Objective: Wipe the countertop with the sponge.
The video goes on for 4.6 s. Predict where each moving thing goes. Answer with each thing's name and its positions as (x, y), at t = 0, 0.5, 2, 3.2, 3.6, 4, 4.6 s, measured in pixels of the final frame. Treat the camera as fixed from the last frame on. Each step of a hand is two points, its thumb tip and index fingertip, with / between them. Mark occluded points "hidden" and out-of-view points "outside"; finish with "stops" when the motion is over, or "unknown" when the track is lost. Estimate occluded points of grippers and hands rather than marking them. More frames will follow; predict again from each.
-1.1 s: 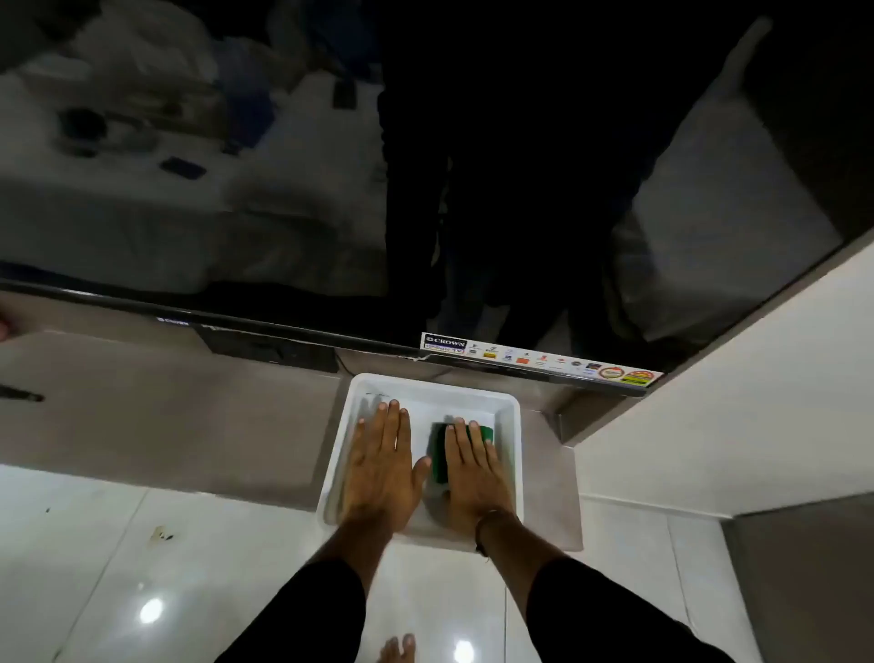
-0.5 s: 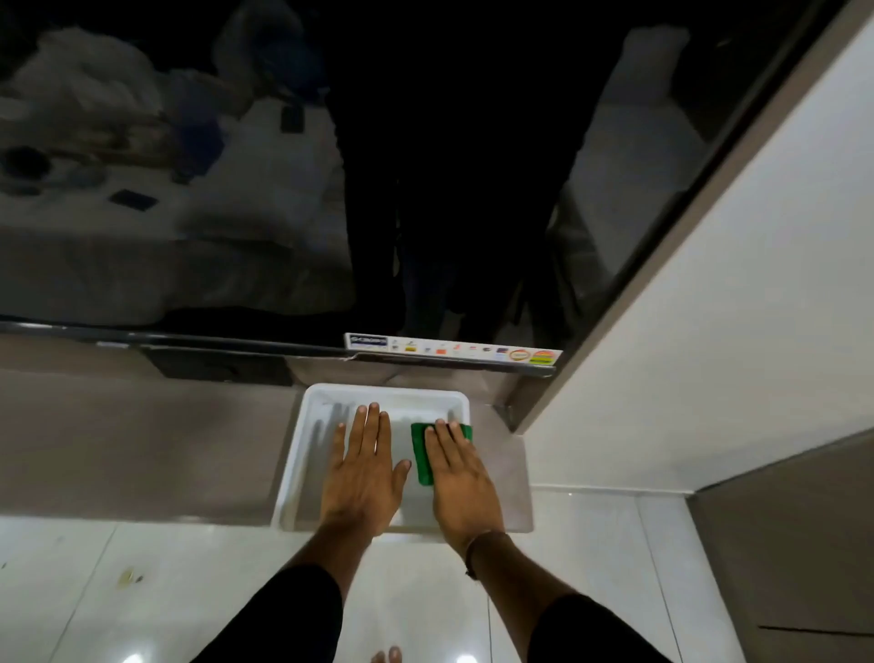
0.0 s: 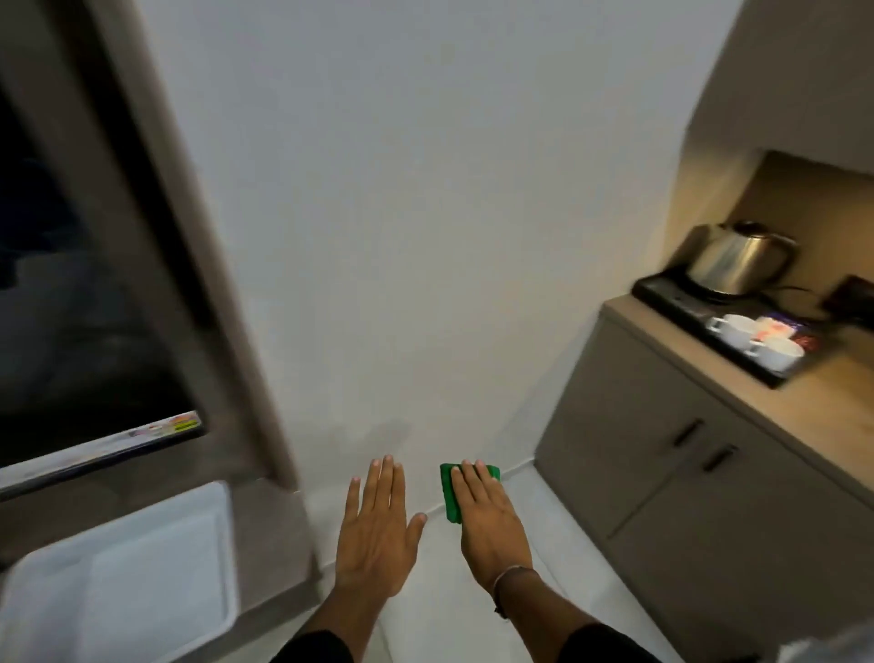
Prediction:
green sponge: (468, 491) (785, 515) outside outside outside outside outside
left hand: (435, 509)/(407, 459) (716, 492)/(692, 439) (847, 430)/(836, 402) stops
right hand: (490, 510)/(474, 460) (777, 533)/(790, 480) outside outside outside outside outside

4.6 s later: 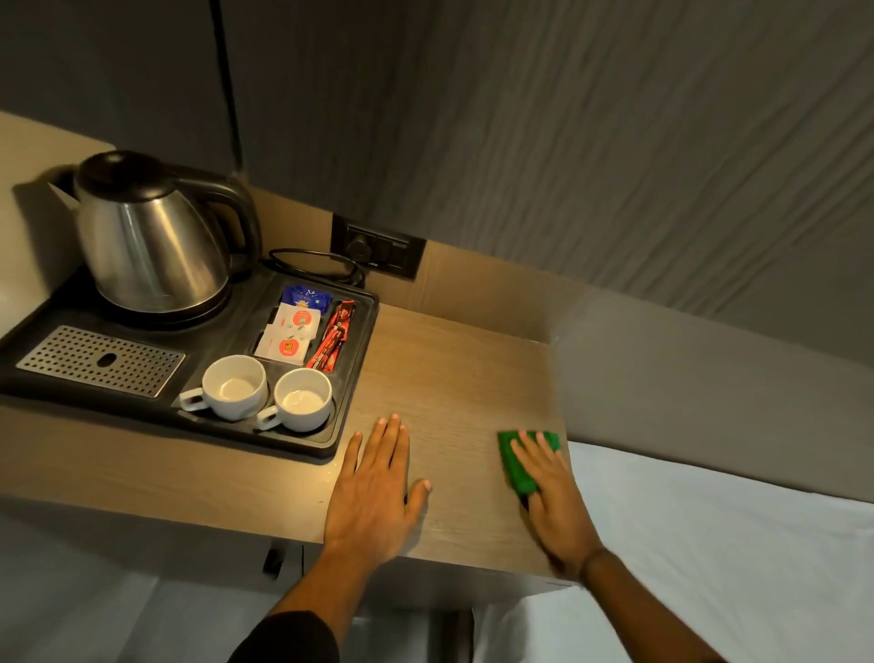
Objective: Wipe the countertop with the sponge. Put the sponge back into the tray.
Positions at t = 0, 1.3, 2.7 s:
green sponge: (530, 461) (512, 445) hidden
right hand: (534, 478)/(516, 427) (514, 469)/(502, 419) unknown

